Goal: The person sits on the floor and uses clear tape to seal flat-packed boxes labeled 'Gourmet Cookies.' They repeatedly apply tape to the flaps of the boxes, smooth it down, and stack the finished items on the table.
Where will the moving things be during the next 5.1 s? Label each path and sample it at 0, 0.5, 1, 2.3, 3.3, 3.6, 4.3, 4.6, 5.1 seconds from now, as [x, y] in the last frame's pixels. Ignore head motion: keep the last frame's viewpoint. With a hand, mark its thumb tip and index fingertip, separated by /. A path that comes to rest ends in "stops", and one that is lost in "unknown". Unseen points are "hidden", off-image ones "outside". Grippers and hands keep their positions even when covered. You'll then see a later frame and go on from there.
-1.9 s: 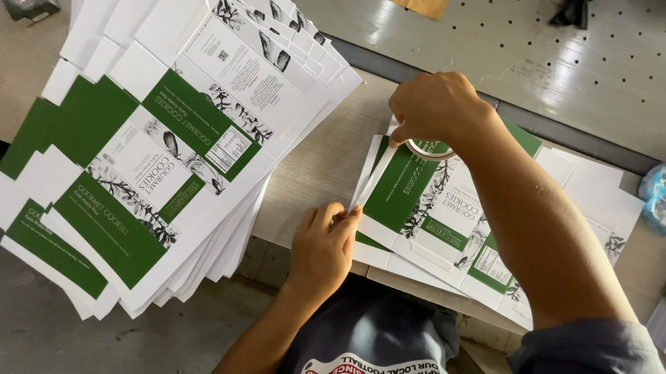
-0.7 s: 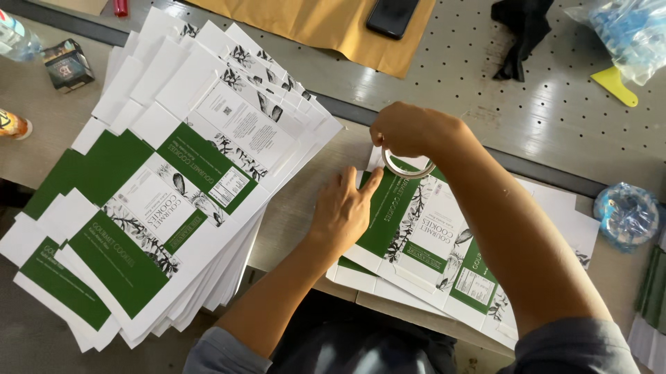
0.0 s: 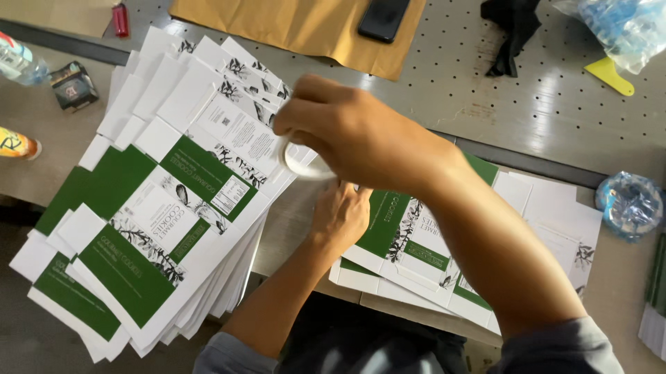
white tape roll: [305, 158] [442, 304] [441, 316] [463, 343] [440, 309] [443, 326] [431, 329] [430, 329] [466, 331]
flat green and white cookie box: [442, 234] [469, 231] [471, 236] [339, 112] [223, 166] stops
left hand: [360, 204]/[372, 186] [383, 206]/[377, 171] [371, 195]/[365, 179] [212, 240]/[205, 226] [432, 306]/[432, 294] [414, 283]/[404, 257] [393, 278]/[391, 267] [402, 281]/[392, 269] [398, 283]/[390, 268]
right hand: [291, 140]/[282, 136] [418, 285]/[412, 257] [419, 297]/[416, 255] [494, 353]/[466, 322] [456, 311]/[443, 298] [449, 313]/[442, 301] [429, 299]/[422, 297] [428, 298]/[423, 297] [460, 316]/[437, 305]

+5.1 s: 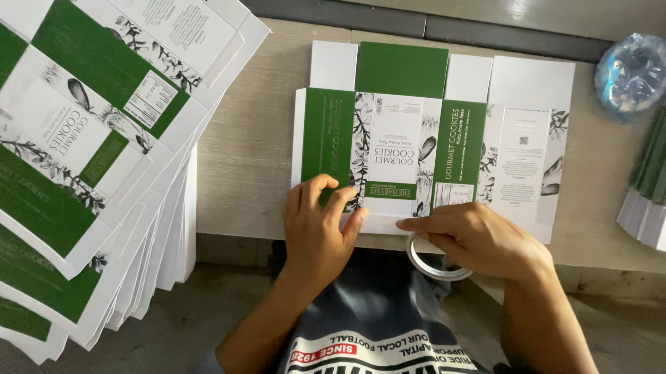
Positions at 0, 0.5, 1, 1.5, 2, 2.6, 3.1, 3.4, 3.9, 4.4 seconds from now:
white tape roll: [439, 257] [443, 257] [441, 257] [474, 313] [546, 265] [544, 261] [575, 259] [574, 262] [583, 257] [643, 304]
flat green and white cookie box: [433, 148] [434, 146] [431, 145] [434, 142] [427, 147] [421, 147] stops
left hand: [362, 215]/[352, 200] [363, 213]/[353, 199] [396, 220]/[406, 188] [416, 220]/[409, 183] [487, 211]/[497, 190] [497, 216]/[502, 192] [500, 225]/[506, 191] [500, 224]/[509, 191] [538, 226]/[564, 192] [543, 228]/[560, 194]
right hand: [432, 241]/[408, 233] [431, 238]/[407, 231] [442, 239]/[424, 220] [453, 291]/[444, 294] [540, 251]/[524, 243] [536, 232]/[520, 227] [561, 243]/[532, 236] [558, 238]/[528, 233] [580, 236]/[568, 225] [623, 275]/[592, 265]

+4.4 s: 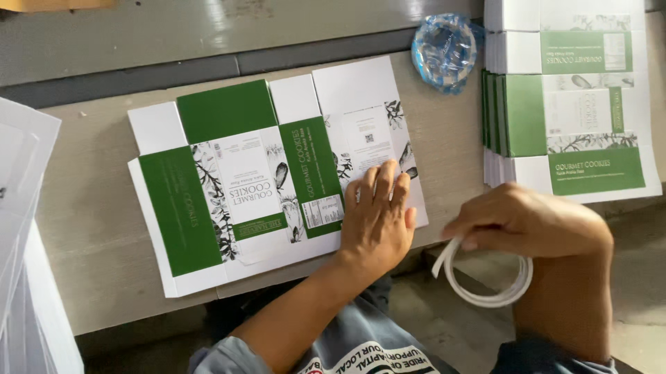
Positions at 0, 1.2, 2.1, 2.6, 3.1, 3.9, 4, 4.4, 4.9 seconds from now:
white tape roll: [486, 269] [398, 115] [414, 114] [433, 104] [430, 182] [190, 245] [188, 242] [181, 241] [139, 223]
flat green and white cookie box: [284, 175] [290, 181] [289, 179] [289, 177] [284, 179] [248, 188] [248, 188] [233, 189] [226, 190]
left hand: [412, 216]/[406, 183] [336, 107]/[328, 100] [335, 107]/[330, 103] [374, 103]/[362, 83] [375, 99]/[354, 80] [153, 313]/[129, 302] [162, 307]/[138, 295] [165, 302]/[153, 291] [165, 301]/[160, 288]
right hand: [462, 247]/[444, 243] [370, 99]/[363, 98] [371, 109]/[392, 104] [415, 82]/[410, 82] [410, 159]/[401, 163] [149, 264]/[154, 262] [143, 266]/[152, 261] [148, 269]/[160, 260] [107, 259]/[124, 241]

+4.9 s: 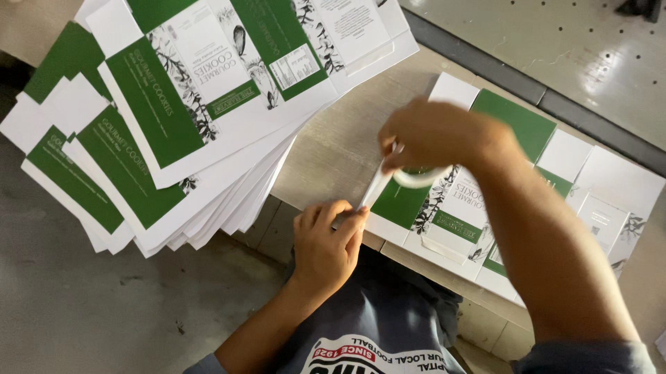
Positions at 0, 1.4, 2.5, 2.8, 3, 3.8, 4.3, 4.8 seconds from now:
white tape roll: [419, 166] [480, 105] [600, 117] [590, 140] [529, 162] [426, 179] [420, 171] [424, 169]
flat green and white cookie box: [499, 192] [521, 222] [526, 221] [529, 229] [529, 229] [487, 210] [483, 201] [482, 198]
left hand: [360, 227]/[368, 216] [432, 197]/[420, 98] [426, 197]/[427, 119] [391, 188]/[372, 118] [374, 221]/[364, 171] [357, 226]/[352, 213] [361, 226]/[362, 210] [358, 224]/[368, 215]
right hand: [380, 173]/[385, 166] [459, 116]/[447, 114] [550, 105]/[560, 113] [600, 135]/[547, 123] [500, 176]/[489, 157] [406, 181]/[404, 187] [395, 172]/[384, 173] [395, 169]/[385, 167]

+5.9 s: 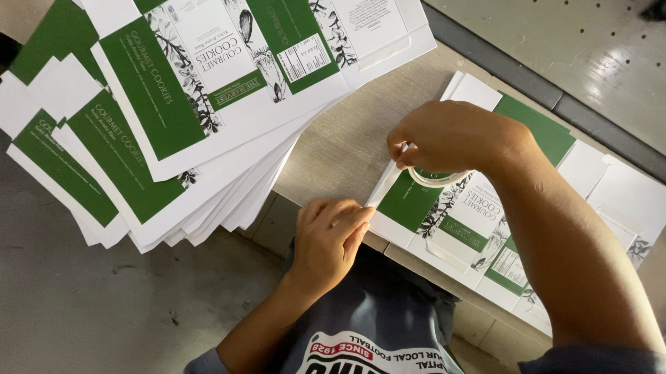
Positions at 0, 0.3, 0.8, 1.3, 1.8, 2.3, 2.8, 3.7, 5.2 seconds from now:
white tape roll: [437, 169] [438, 170] [438, 169] [438, 169] [459, 138] [458, 143] [452, 145] [467, 118] [512, 218]
flat green and white cookie box: [499, 206] [500, 206] [501, 206] [500, 205] [507, 206] [508, 206] [507, 215] [527, 221] [526, 234]
left hand: [366, 227]/[376, 217] [367, 226]/[368, 216] [366, 225]/[377, 216] [365, 224]/[376, 215] [368, 223]/[378, 216] [368, 223]/[378, 217] [400, 199]/[393, 190] [403, 175]/[426, 131] [399, 171]/[425, 120]
right hand: [402, 167]/[391, 162] [404, 168]/[397, 166] [402, 171]/[397, 168] [402, 170]/[396, 166] [424, 133]/[429, 138] [421, 137]/[435, 130] [419, 137]/[434, 124] [450, 97]/[437, 94] [544, 162]/[528, 163]

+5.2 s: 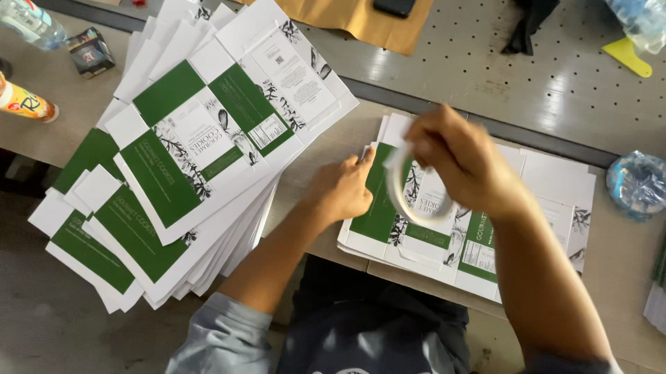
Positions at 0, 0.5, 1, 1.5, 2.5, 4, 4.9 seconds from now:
white tape roll: [420, 187] [420, 259] [433, 275] [489, 343] [487, 316] [460, 301] hidden
flat green and white cookie box: [466, 213] [470, 210] [473, 217] [464, 216] [170, 125] [251, 137] [214, 126]
left hand: [363, 194]/[372, 152] [351, 213]/[364, 188] [345, 254]/[347, 234] [338, 233]/[337, 229] [127, 256]/[106, 256] [311, 232]/[306, 213] [107, 258]/[95, 256]
right hand: [422, 144]/[416, 148] [410, 251]/[404, 225] [418, 254]/[418, 238] [470, 322]/[474, 305] [489, 298]/[487, 294] [481, 295]/[469, 284] [312, 77]/[335, 41]

